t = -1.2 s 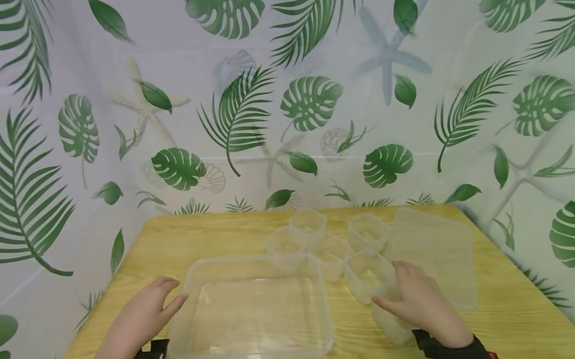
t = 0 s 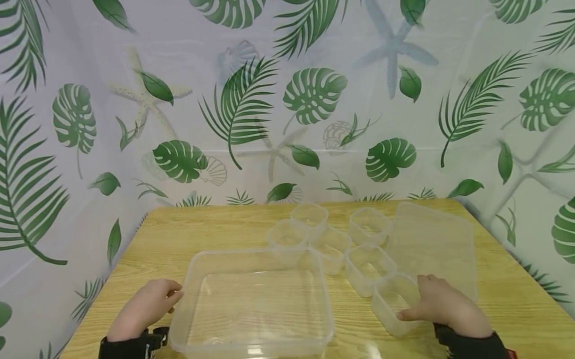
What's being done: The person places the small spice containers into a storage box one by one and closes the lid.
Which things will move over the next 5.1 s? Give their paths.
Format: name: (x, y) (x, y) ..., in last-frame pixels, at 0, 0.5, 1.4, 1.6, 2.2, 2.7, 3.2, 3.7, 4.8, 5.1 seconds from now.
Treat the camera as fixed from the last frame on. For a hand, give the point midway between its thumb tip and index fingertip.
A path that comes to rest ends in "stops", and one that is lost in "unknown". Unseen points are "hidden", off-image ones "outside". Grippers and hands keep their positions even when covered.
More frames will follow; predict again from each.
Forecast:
small clear plastic container: (398, 304) (398, 303) (395, 303) (393, 302) (385, 301) (375, 295) (357, 281) (338, 270) (287, 283) (289, 287)
right hand: (406, 286) (401, 291) (400, 288) (400, 287) (396, 288) (386, 281) (366, 273) (351, 263) (305, 273) (305, 276)

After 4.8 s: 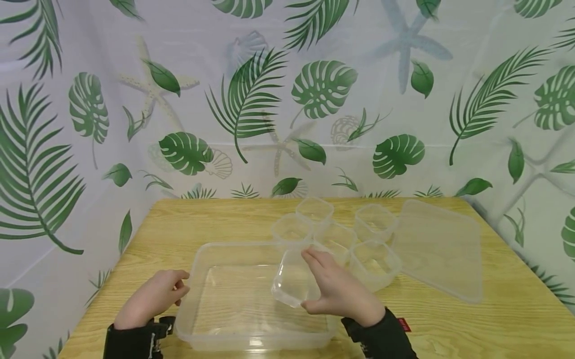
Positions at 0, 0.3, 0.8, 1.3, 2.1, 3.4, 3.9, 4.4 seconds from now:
small clear plastic container: (296, 278) (298, 282) (300, 284) (300, 286) (301, 287) (291, 284) (280, 279) (263, 276)
right hand: (310, 268) (310, 271) (310, 271) (309, 272) (314, 272) (305, 274) (297, 271) (279, 268)

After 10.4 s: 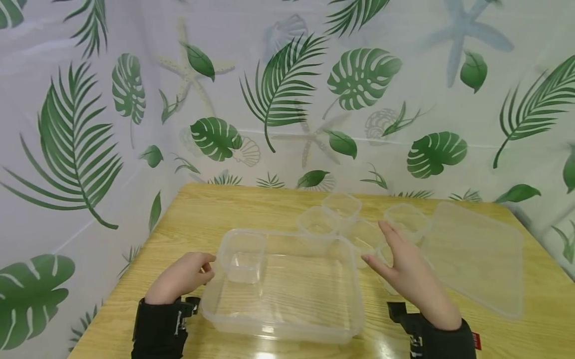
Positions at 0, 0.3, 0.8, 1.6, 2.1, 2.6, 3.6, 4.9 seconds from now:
small clear plastic container: (398, 266) (398, 266) (398, 266) (398, 266) (398, 266) (401, 266) (400, 265) (409, 240)
right hand: (372, 232) (391, 229) (407, 238) (407, 249) (402, 252) (400, 254) (401, 255) (412, 235)

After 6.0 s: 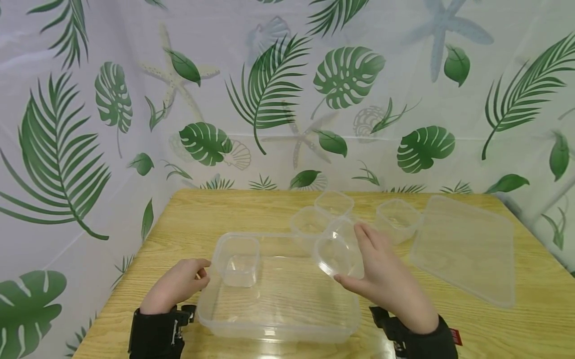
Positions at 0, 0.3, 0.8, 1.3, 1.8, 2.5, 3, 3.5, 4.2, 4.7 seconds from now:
small clear plastic container: (340, 250) (331, 254) (325, 259) (325, 262) (324, 265) (322, 272) (321, 277) stops
right hand: (350, 244) (342, 247) (335, 250) (334, 253) (333, 255) (330, 260) (329, 262) stops

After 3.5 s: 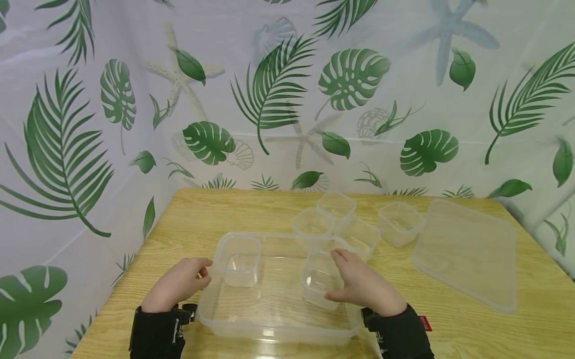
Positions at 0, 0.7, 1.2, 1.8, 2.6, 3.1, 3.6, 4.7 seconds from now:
small clear plastic container: (323, 279) (321, 278) (321, 278) (314, 272) (296, 264) (292, 262) (281, 262) (279, 261)
right hand: (333, 265) (333, 265) (332, 267) (326, 263) (308, 253) (304, 253) (293, 251) (291, 250)

